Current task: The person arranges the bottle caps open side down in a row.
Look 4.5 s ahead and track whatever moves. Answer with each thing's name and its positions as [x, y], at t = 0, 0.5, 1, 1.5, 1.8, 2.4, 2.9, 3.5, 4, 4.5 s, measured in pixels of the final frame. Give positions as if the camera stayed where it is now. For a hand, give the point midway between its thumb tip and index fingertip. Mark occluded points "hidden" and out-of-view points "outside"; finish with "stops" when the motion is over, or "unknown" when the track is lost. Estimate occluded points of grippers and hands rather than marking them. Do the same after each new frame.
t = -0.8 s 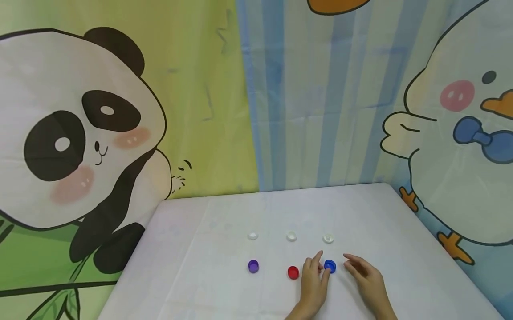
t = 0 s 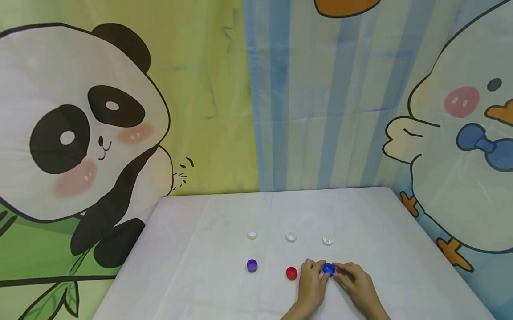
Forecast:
blue bottle cap: [329, 269] [329, 270] [330, 267] [325, 252] [319, 246] [302, 251] stops
left hand: [326, 269] [327, 271] [327, 267] [324, 252] [317, 246] [299, 252] [298, 253] [295, 253] [291, 249] [293, 253]
right hand: [332, 271] [332, 272] [332, 269] [329, 254] [323, 248] [308, 252] [305, 254] [302, 255] stops

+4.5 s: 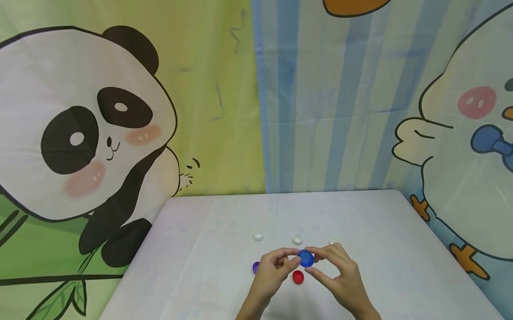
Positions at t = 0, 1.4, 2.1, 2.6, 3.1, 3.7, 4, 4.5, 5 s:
blue bottle cap: [306, 259] [304, 256] [305, 258] [309, 262] [312, 262] [314, 261] [314, 261] [316, 263] [328, 262]
left hand: [299, 257] [299, 258] [301, 261] [302, 266] [305, 265] [306, 264] [306, 265] [310, 267] [324, 264]
right hand: [307, 260] [308, 261] [308, 264] [310, 262] [312, 262] [314, 262] [316, 265] [317, 266] [329, 264]

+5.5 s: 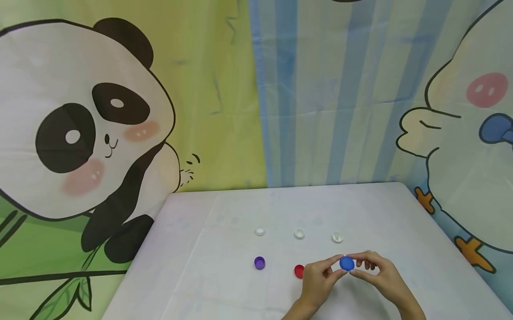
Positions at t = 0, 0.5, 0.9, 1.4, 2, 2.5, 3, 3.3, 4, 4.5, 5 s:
blue bottle cap: [346, 263] [345, 268] [343, 270] stops
left hand: [344, 265] [343, 269] [343, 271] [342, 272] [336, 272] [308, 253] [294, 259] [296, 267] [297, 275] stops
right hand: [349, 265] [348, 271] [347, 274] [346, 274] [348, 267] [336, 258] [314, 263] [308, 265] [303, 275] stops

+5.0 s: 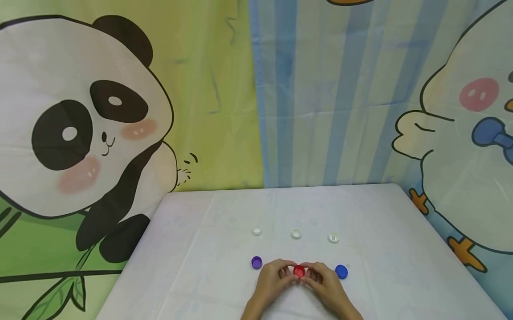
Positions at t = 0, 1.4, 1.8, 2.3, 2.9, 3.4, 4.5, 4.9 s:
red bottle cap: [299, 271] [306, 263] [306, 263] [305, 264] [303, 262] [303, 263] [299, 257] [299, 259]
left hand: [295, 274] [300, 265] [298, 260] [298, 265] [297, 264] [297, 265] [293, 258] [293, 262]
right hand: [300, 274] [307, 266] [307, 268] [306, 268] [304, 266] stops

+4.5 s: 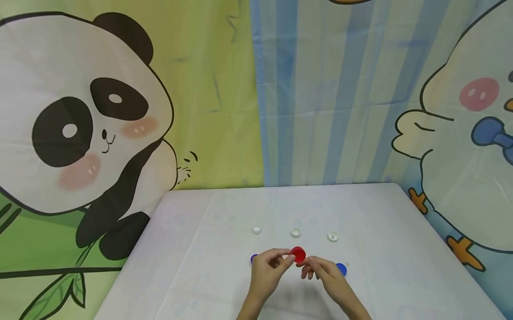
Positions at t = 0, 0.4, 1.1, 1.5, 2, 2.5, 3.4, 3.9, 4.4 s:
red bottle cap: [298, 255] [298, 257] [300, 261] [299, 261] [301, 261] [302, 260] [299, 261] [300, 264] [301, 266]
left hand: [293, 256] [292, 260] [296, 265] [296, 265] [296, 263] [296, 262] [295, 262] [296, 265] [297, 268]

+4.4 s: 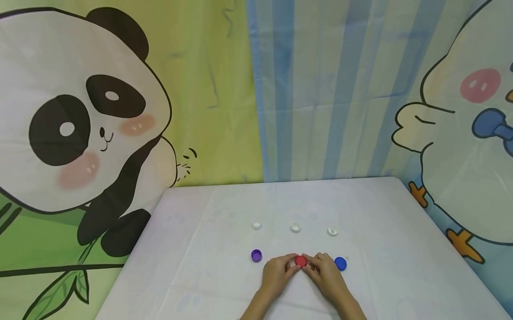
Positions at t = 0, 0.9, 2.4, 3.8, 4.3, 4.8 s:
left hand: [297, 263] [297, 263] [253, 241] [252, 258] stops
right hand: [301, 264] [302, 264] [286, 252] [256, 257] stops

